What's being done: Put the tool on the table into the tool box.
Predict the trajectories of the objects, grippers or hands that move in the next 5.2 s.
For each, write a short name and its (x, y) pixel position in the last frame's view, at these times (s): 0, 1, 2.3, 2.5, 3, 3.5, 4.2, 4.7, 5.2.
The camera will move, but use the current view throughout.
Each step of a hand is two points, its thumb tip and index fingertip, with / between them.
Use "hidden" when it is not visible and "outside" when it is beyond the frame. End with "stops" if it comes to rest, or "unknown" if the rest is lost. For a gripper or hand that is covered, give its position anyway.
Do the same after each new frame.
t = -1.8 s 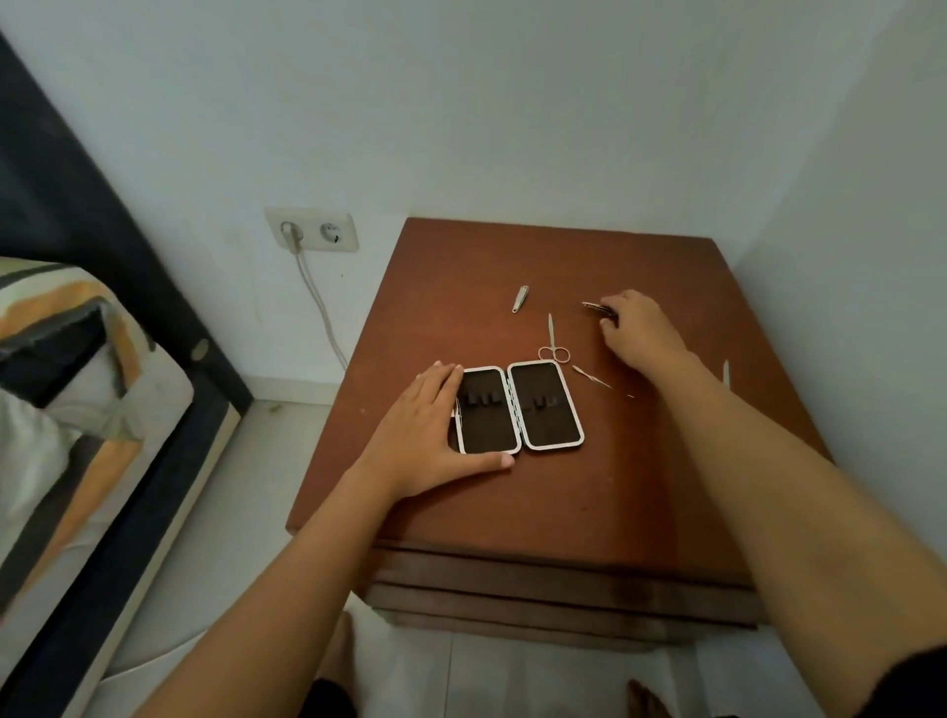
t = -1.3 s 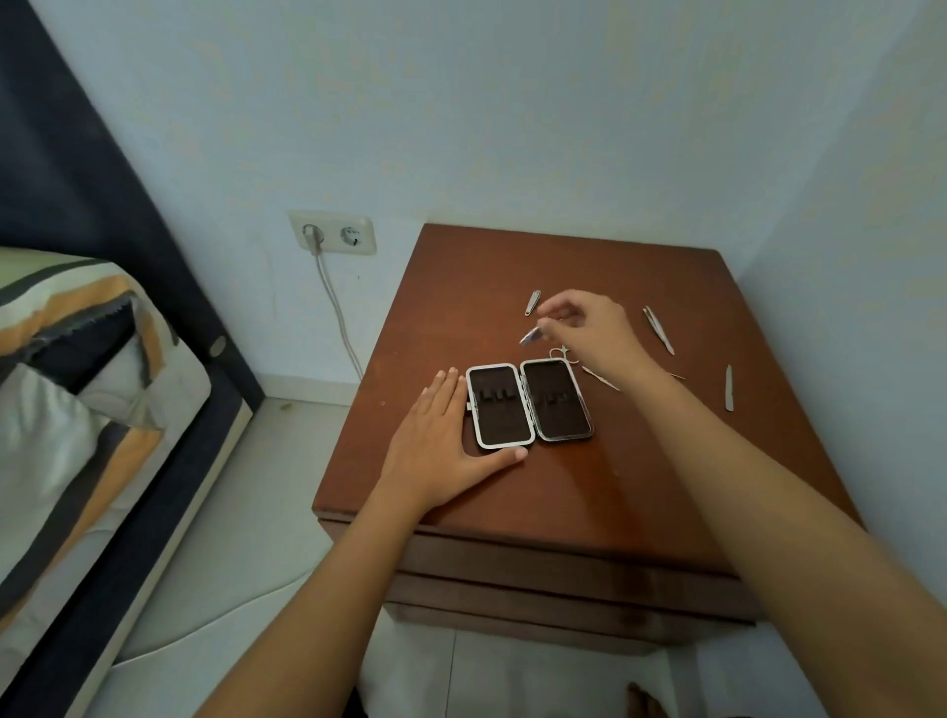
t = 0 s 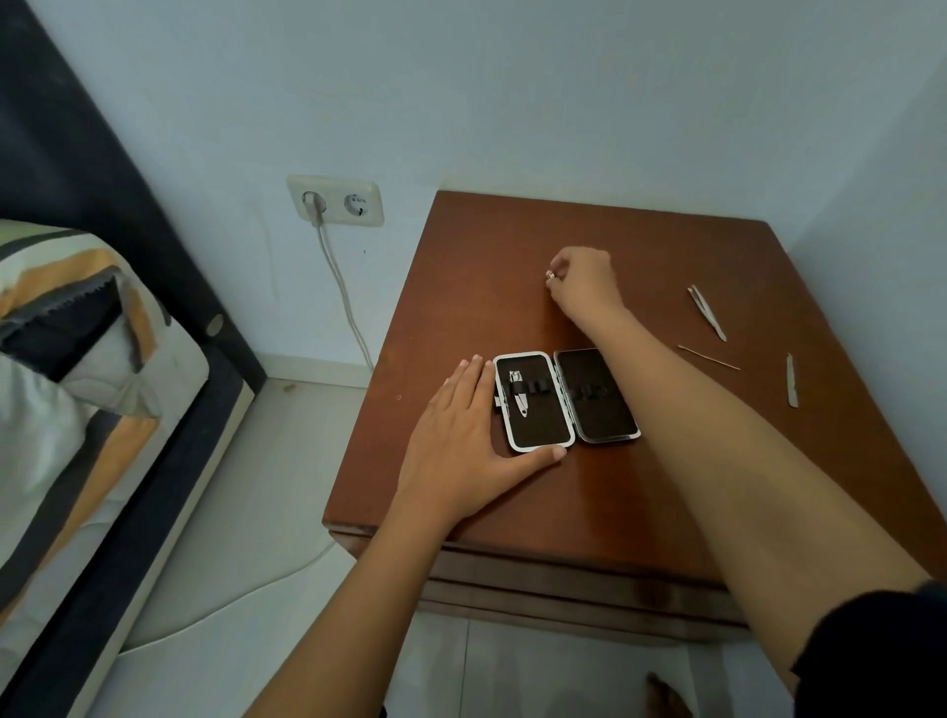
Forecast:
checkered manicure case: (564, 398) (548, 410) (567, 399) (568, 399) (562, 396) (567, 416) (563, 412) (569, 413) (577, 417)
small slanted nail clipper: (550, 275) (538, 377) (543, 395) stops
small scissors: (603, 333) (603, 333) (607, 326) (606, 328) (568, 393) (556, 444) (541, 436) (541, 427) (544, 426)
left hand: (562, 446)/(496, 344) (562, 446)/(498, 353) (561, 444)/(499, 350) (561, 444)/(499, 350) (546, 432)/(500, 358) (530, 453)/(501, 382) (527, 456)/(500, 385) (528, 457)/(504, 387) (548, 469)/(505, 384)
right hand: (551, 278)/(551, 272) (532, 387)/(530, 365) (622, 327)/(621, 334) (622, 325)/(621, 337) (586, 391)/(589, 396) (588, 449)/(599, 449) (565, 438)/(567, 440) (556, 471)/(554, 439) (710, 313)/(713, 301)

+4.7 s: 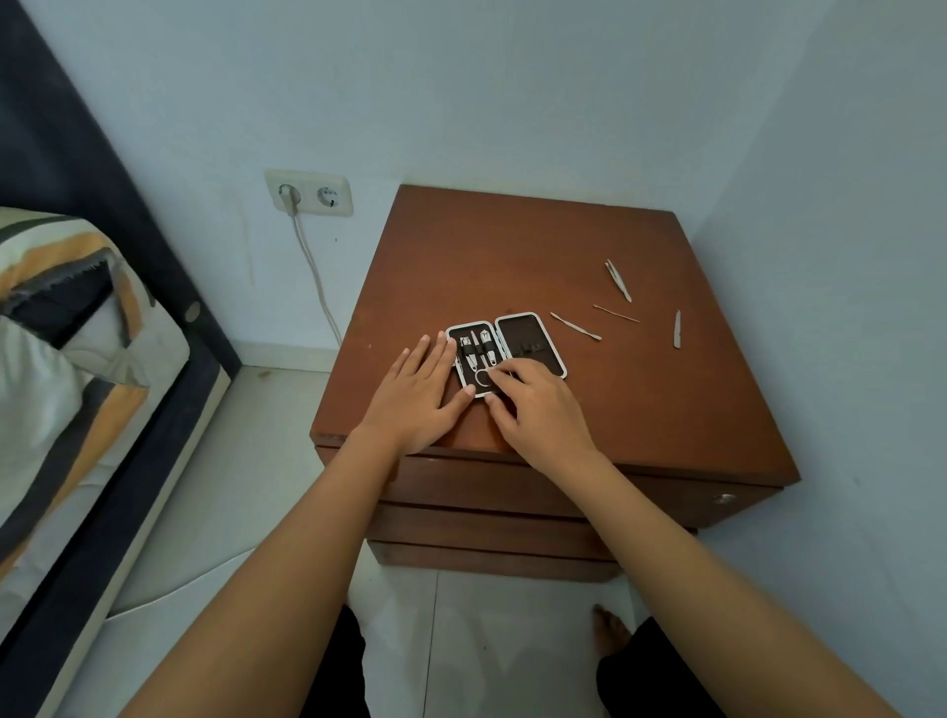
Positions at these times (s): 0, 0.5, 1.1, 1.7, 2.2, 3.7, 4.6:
metal tweezers: (618, 280) (615, 272) (548, 269) (523, 333) (530, 351) stops
flat metal nail file: (678, 329) (678, 329) (678, 329) (678, 329) (678, 329) (637, 385) (522, 367)
left hand: (471, 384)/(453, 334) (485, 387)/(454, 332) (509, 384)/(452, 329) stops
right hand: (492, 392)/(491, 371) (616, 278)/(620, 270) (551, 289)/(550, 268) (514, 337)/(512, 309) (537, 358)/(536, 328) (655, 392)/(657, 399) (531, 376)/(531, 374)

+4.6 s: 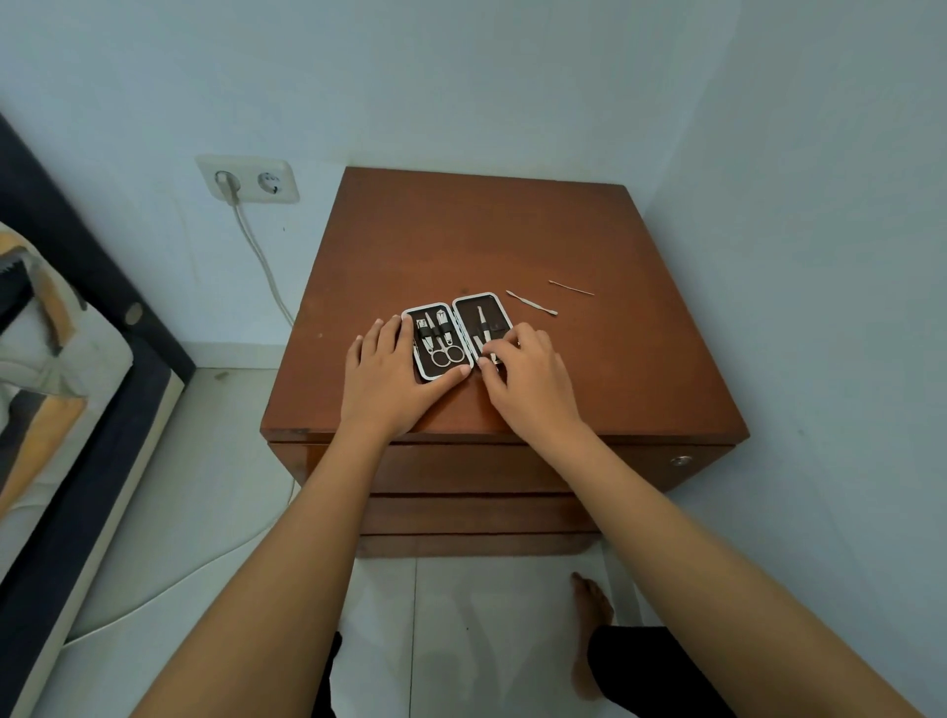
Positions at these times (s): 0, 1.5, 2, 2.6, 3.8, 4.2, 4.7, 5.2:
double-ended cuticle pusher: (531, 303) (531, 303) (532, 305) (529, 307) (499, 326) (507, 311) stops
thin metal ear pick: (571, 287) (571, 287) (571, 287) (571, 287) (571, 287) (571, 287) (564, 289) (510, 335)
right hand: (488, 355)/(489, 353) (550, 312)/(559, 303) (548, 310)/(546, 317) (549, 315)/(552, 327) (509, 358)/(511, 331) (557, 319)/(558, 297) (573, 290)/(573, 297) (516, 344)/(510, 349)

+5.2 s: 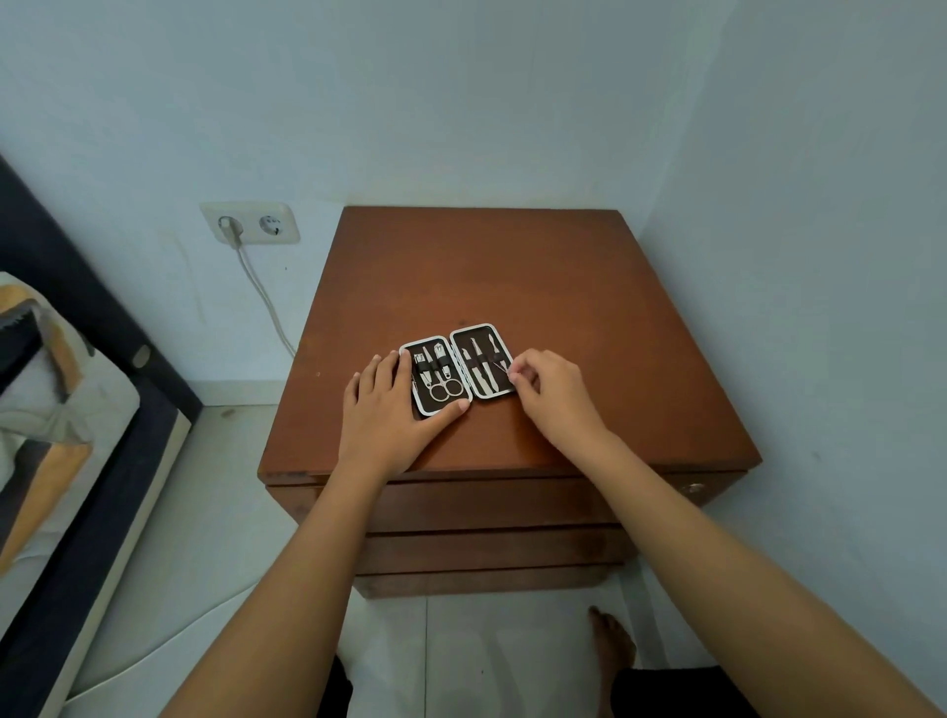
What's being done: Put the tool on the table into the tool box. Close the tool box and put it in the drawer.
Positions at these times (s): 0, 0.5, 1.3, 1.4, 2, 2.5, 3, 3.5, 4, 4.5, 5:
checkered manicure case: (460, 369) (461, 369) (461, 370) (461, 370) (461, 369) (461, 367) (491, 361) (488, 379) stops
left hand: (463, 400)/(405, 346) (462, 400)/(405, 346) (461, 398)/(405, 344) (461, 398)/(405, 344) (463, 399)/(405, 344) (459, 403)/(402, 338) (465, 402)/(445, 369) (465, 393)/(441, 366) (458, 379)/(447, 372) (344, 428)/(336, 409) (269, 486)/(273, 476)
right hand: (514, 375)/(509, 380) (500, 379)/(501, 371) (499, 388)/(495, 350) (503, 392)/(502, 350) (509, 393)/(505, 357) (525, 371)/(524, 383) (552, 326)/(536, 321) (523, 395)/(519, 383) (518, 378)/(520, 353) (659, 434)/(667, 406) (731, 485)/(731, 473)

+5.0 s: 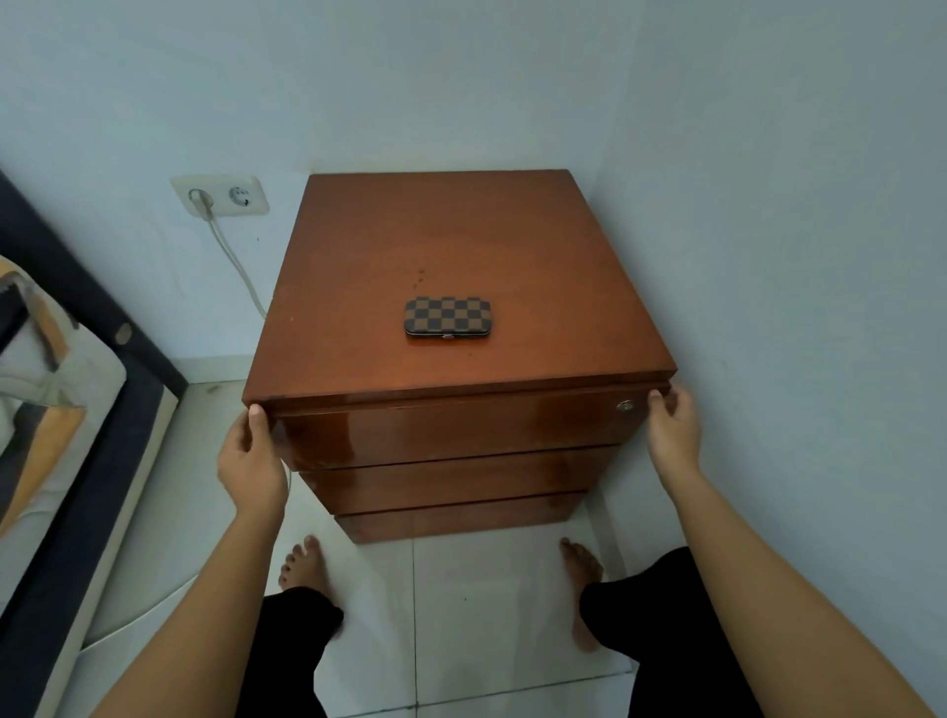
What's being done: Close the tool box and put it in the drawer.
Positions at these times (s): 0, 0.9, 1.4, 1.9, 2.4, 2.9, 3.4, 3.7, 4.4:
checkered manicure case: (447, 317) (447, 317) (447, 317) (437, 329) (457, 473) (467, 501) (481, 512) (481, 512) hidden
wooden drawer with lock: (459, 426) (485, 606) (482, 594) (482, 594) (482, 594) (482, 594) (494, 596) (488, 554) (470, 429)
left hand: (253, 408)/(257, 406) (200, 612)/(192, 583) (360, 358)/(323, 324) (375, 342)/(344, 307) (372, 357)/(343, 325) (379, 415)/(368, 388) (412, 614)/(418, 564) (404, 563)/(411, 522) (408, 415)/(384, 372)
right hand: (654, 393)/(658, 386) (753, 556)/(748, 535) (514, 361)/(518, 321) (419, 343)/(426, 294) (445, 501)/(442, 439) (451, 510)/(455, 464) (500, 602)/(484, 567) (498, 552)/(486, 525) (482, 412)/(488, 369)

